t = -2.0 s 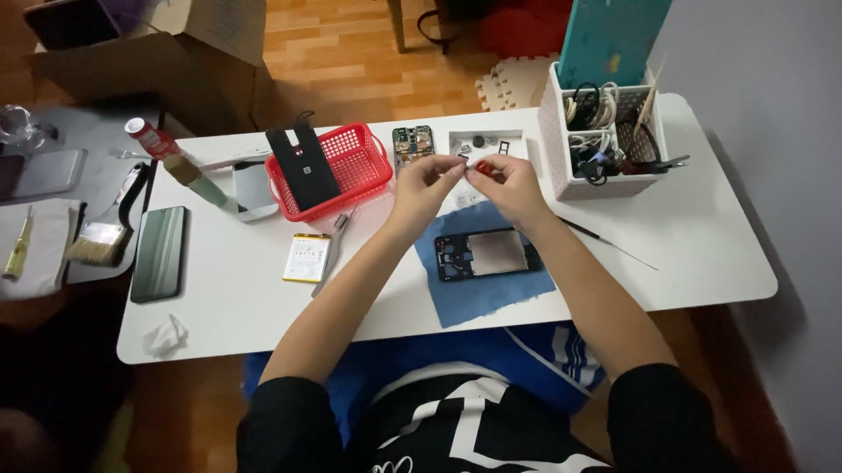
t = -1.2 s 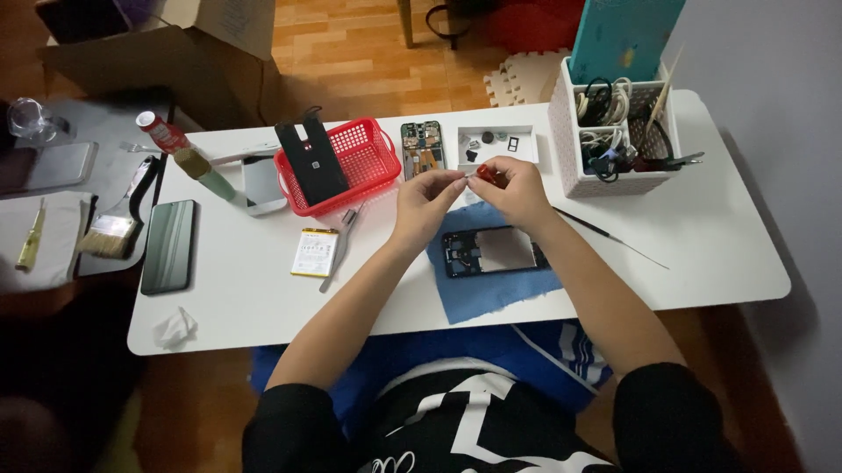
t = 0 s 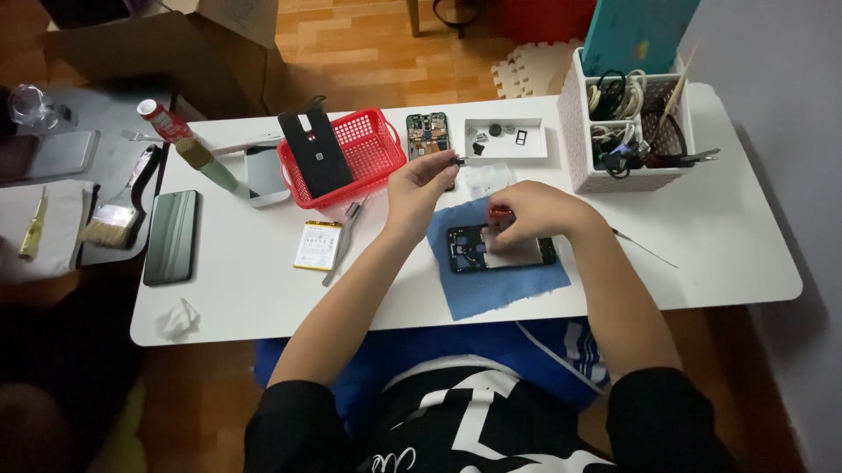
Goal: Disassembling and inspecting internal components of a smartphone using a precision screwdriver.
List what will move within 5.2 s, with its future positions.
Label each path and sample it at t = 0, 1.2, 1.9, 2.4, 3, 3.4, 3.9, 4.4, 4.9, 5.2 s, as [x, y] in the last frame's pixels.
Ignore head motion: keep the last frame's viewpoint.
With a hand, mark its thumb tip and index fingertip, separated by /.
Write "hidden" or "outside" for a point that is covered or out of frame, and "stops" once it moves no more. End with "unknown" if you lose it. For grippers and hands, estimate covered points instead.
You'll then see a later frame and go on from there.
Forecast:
red-handled precision screwdriver: [500, 213] [515, 167] [516, 164] [514, 166] [517, 162] [517, 161] [516, 163] [497, 203] [514, 158] [493, 130]
black phone mid-frame with silver plate: [501, 246] [489, 195] [488, 192] [486, 193] [491, 187] [487, 183] [488, 187] [494, 236] stops
small black phone component: [459, 162] [436, 152] [441, 156] [443, 158] [450, 154] [447, 153] [448, 162] hidden hidden hidden
left hand: [458, 171]/[453, 151] [430, 152]/[428, 144] [440, 155]/[434, 145] [445, 161]/[439, 148] [449, 164]/[448, 136] [441, 162]/[445, 143] [441, 165]/[451, 155] [421, 151]/[431, 142] [454, 180]/[456, 172] [451, 176]/[451, 170]
right hand: [492, 251]/[491, 224] [505, 176]/[502, 173] [505, 173]/[502, 168] [503, 172]/[499, 168] [507, 164]/[502, 163] [507, 164]/[501, 163] [507, 163]/[502, 164] [492, 211]/[486, 214] [503, 167]/[502, 161] [491, 140]/[489, 131]

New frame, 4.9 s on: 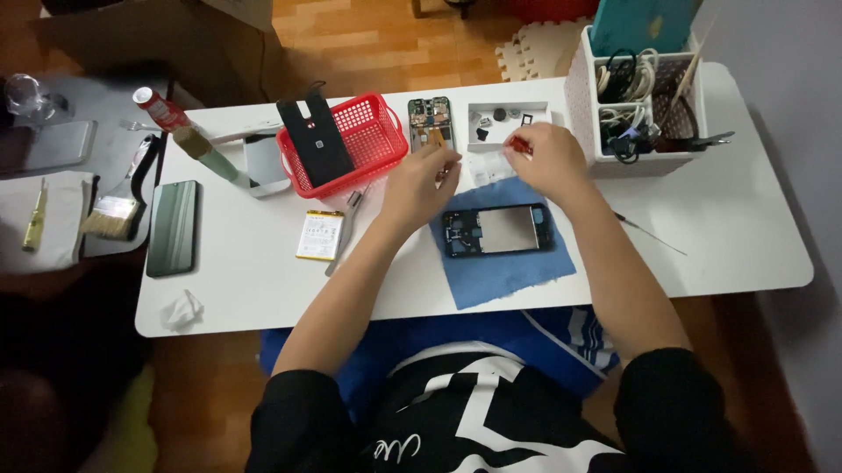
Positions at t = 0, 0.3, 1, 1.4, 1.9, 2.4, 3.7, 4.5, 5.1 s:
red-handled precision screwdriver: [520, 146] [498, 116] [503, 114] [492, 139] [489, 145] stops
tiny silver metal bracket: hidden hidden hidden [466, 148] [466, 152] [467, 152] [463, 165] [467, 151] [464, 155]
left hand: [458, 168]/[461, 160] [455, 165]/[455, 159] [452, 164]/[455, 154] [455, 158]/[461, 142] [452, 162]/[461, 150] [452, 164]/[463, 152] [456, 173]/[467, 161] [467, 173]/[466, 151] [465, 164]/[459, 159]
right hand: [509, 154]/[508, 148] [496, 126]/[495, 117] [491, 130]/[499, 132] [473, 153]/[477, 158] [470, 160]/[472, 164] [470, 161]/[472, 164] [471, 164]/[477, 171] [469, 156]/[474, 165] [468, 159]/[472, 163]

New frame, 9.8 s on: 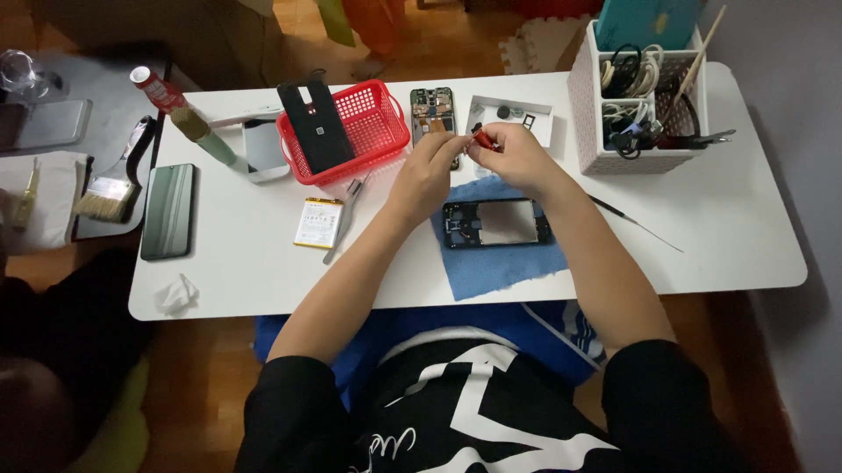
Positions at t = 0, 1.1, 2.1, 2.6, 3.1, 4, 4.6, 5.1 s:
red-handled precision screwdriver: [483, 138] [482, 139] [486, 132] [483, 135] [480, 138] [477, 140] [484, 136] [467, 195]
left hand: [455, 150]/[470, 140] [452, 148]/[467, 137] [464, 149]/[462, 138] [466, 150]/[459, 146] [463, 151]/[457, 149] [459, 153]/[453, 152] [467, 154]/[461, 147] [451, 261]/[450, 235]
right hand: [468, 148]/[469, 152] [469, 149]/[470, 152] [472, 139]/[478, 148] [470, 144]/[473, 150] [470, 149]/[469, 150] [467, 150]/[465, 152] [475, 147]/[475, 147] [465, 206]/[469, 206]

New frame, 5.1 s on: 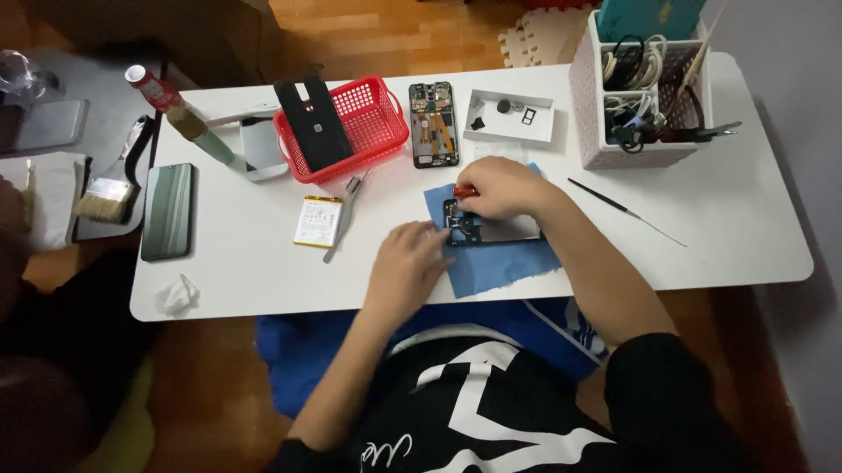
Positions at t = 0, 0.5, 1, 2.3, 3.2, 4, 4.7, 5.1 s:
left hand: [449, 259]/[449, 232] [451, 261]/[451, 238] [450, 260]/[450, 236] [451, 261]/[451, 238] [448, 238]/[442, 225] stops

